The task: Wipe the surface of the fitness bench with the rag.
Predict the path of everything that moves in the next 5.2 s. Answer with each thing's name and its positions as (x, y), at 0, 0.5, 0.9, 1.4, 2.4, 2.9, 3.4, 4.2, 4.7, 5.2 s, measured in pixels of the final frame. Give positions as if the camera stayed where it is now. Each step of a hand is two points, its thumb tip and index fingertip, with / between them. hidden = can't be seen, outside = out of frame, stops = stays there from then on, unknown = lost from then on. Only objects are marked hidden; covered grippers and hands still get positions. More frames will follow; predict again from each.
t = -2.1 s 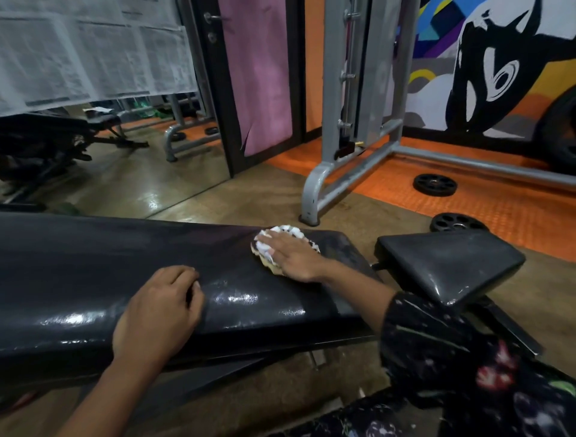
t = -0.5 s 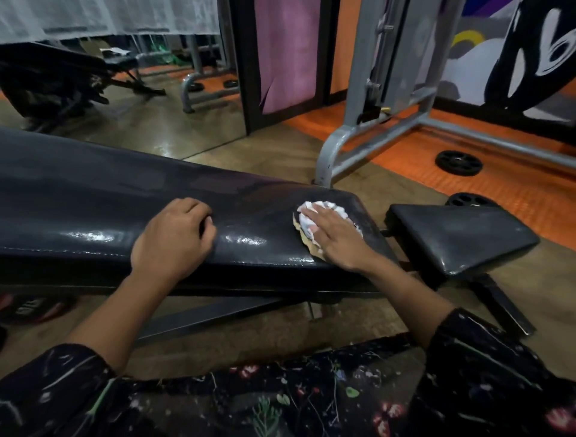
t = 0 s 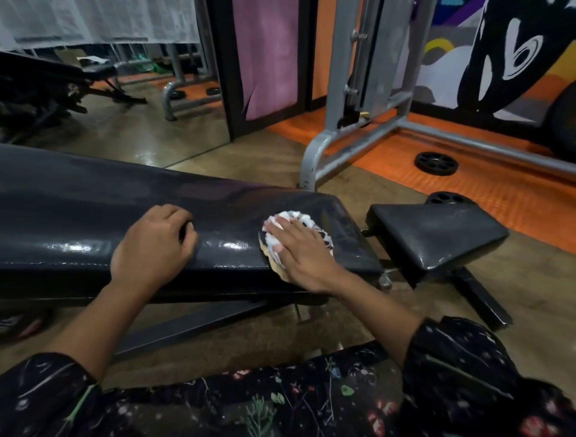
white patterned rag: (294, 243) (286, 244) (328, 244) (328, 230) (344, 241) (351, 245) (354, 248) (320, 247) (327, 236) (349, 228)
left hand: (188, 225)/(186, 220) (189, 224)/(187, 221) (188, 226)/(188, 224) (186, 226)/(185, 221) (259, 229)/(260, 224) (256, 232)/(257, 231) (261, 229)/(259, 233) (260, 231)/(259, 234) (260, 231)/(260, 222) (345, 249)/(347, 235)
right hand: (277, 242)/(267, 221) (268, 241)/(262, 220) (311, 234)/(307, 223) (313, 220)/(309, 211) (327, 223)/(328, 213) (344, 227)/(340, 218) (352, 231)/(352, 223) (300, 238)/(295, 218) (314, 232)/(318, 214) (352, 231)/(345, 217)

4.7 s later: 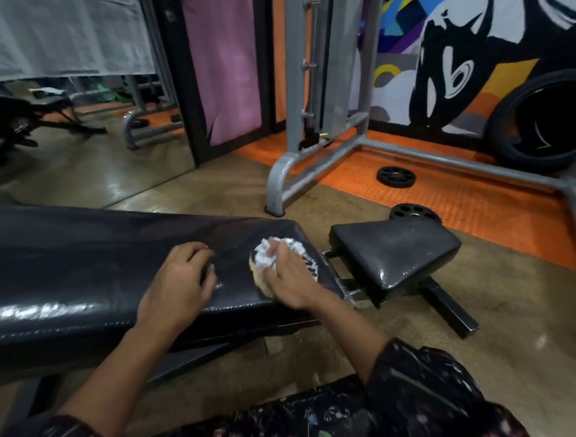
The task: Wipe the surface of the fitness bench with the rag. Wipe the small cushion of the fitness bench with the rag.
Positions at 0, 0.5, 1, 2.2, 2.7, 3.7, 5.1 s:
white patterned rag: (283, 266) (306, 255) (314, 261) (405, 218) (352, 232) (369, 233) (389, 239)
left hand: (207, 270)/(207, 260) (301, 279)/(303, 264) (294, 289)/(298, 267) (374, 259)/(342, 237) (385, 282)/(343, 243) (386, 285)/(350, 246) (380, 291)/(348, 246)
right hand: (268, 264)/(272, 244) (309, 258)/(301, 244) (319, 262)/(311, 248) (410, 216)/(400, 206) (345, 235)/(336, 226) (361, 231)/(353, 223) (377, 240)/(370, 227)

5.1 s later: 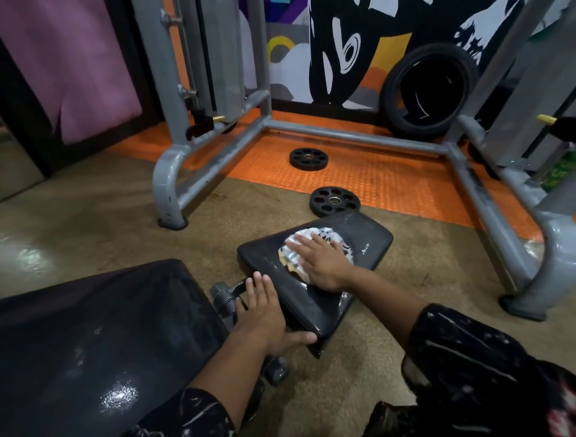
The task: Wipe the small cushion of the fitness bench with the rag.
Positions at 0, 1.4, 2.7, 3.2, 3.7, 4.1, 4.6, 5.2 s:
white patterned rag: (314, 253) (324, 303) (338, 284) (346, 278) (364, 265) (347, 258) (331, 258) (349, 228)
left hand: (316, 340)/(263, 276) (311, 333)/(263, 270) (332, 336)/(294, 262) (329, 329)/(295, 264) (328, 331)/(296, 264) (328, 330)/(296, 263) (328, 326)/(298, 264) (311, 300)/(299, 264)
right hand: (299, 259)/(288, 241) (317, 315)/(296, 294) (332, 292)/(316, 271) (340, 288)/(325, 267) (361, 271)/(347, 251) (338, 266)/(322, 247) (318, 264)/(304, 247) (347, 225)/(339, 217)

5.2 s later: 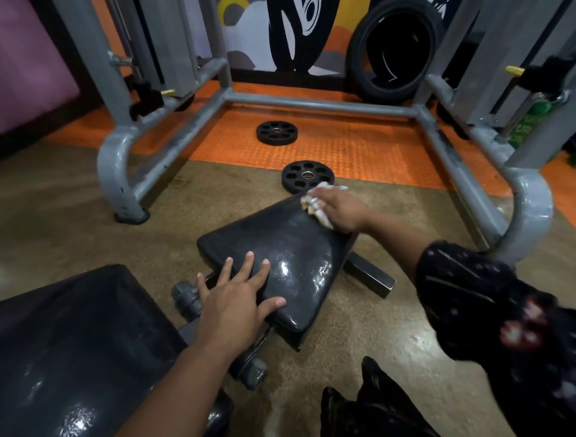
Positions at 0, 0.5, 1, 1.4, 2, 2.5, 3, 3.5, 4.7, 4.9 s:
white patterned rag: (321, 205) (315, 198) (314, 196) (320, 211) (328, 222) (320, 245) (325, 246) (340, 235) (316, 232) (325, 252)
right hand: (319, 201)/(310, 193) (313, 193)/(307, 188) (309, 190)/(310, 185) (309, 206)/(303, 195) (315, 223)/(304, 207) (310, 249)/(293, 229) (321, 247)/(303, 229) (332, 234)/(318, 216) (300, 234)/(289, 214) (321, 254)/(306, 234)

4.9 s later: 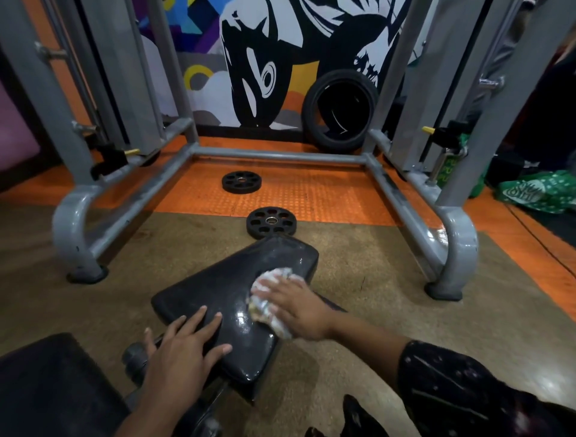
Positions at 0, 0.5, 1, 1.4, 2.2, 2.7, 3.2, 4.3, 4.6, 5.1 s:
white patterned rag: (276, 299) (291, 279) (298, 277) (293, 310) (302, 290) (311, 272) (307, 273) (288, 340) (277, 349) (264, 391)
left hand: (231, 336)/(222, 303) (231, 337)/(220, 304) (230, 338)/(208, 302) (212, 322)/(204, 337) (210, 314)/(201, 341) (221, 324)/(221, 318) (240, 352)/(245, 318) (246, 354)/(255, 324) stops
right hand: (272, 301)/(258, 283) (287, 279)/(277, 262) (296, 271)/(290, 261) (291, 305)/(283, 304) (305, 284)/(301, 276) (316, 254)/(306, 264) (313, 252)/(302, 263) (289, 321)/(281, 314) (281, 337)/(285, 315) (269, 372)/(267, 362)

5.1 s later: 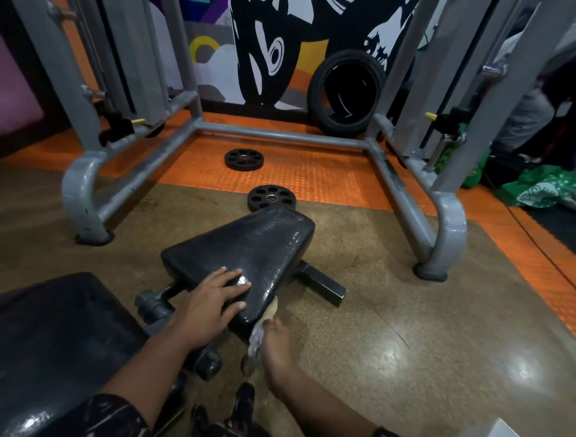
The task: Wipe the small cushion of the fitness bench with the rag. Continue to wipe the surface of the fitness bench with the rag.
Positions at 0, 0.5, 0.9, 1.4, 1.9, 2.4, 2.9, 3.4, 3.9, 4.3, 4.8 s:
white patterned rag: (259, 335) (253, 314) (183, 424) outside outside outside outside outside outside outside hidden
left hand: (245, 301)/(252, 279) (237, 293)/(246, 279) (158, 361)/(165, 355) outside outside outside outside outside unknown
right hand: (265, 319)/(263, 313) (261, 312)/(251, 308) (195, 408)/(192, 374) outside/(135, 397) outside outside outside outside unknown

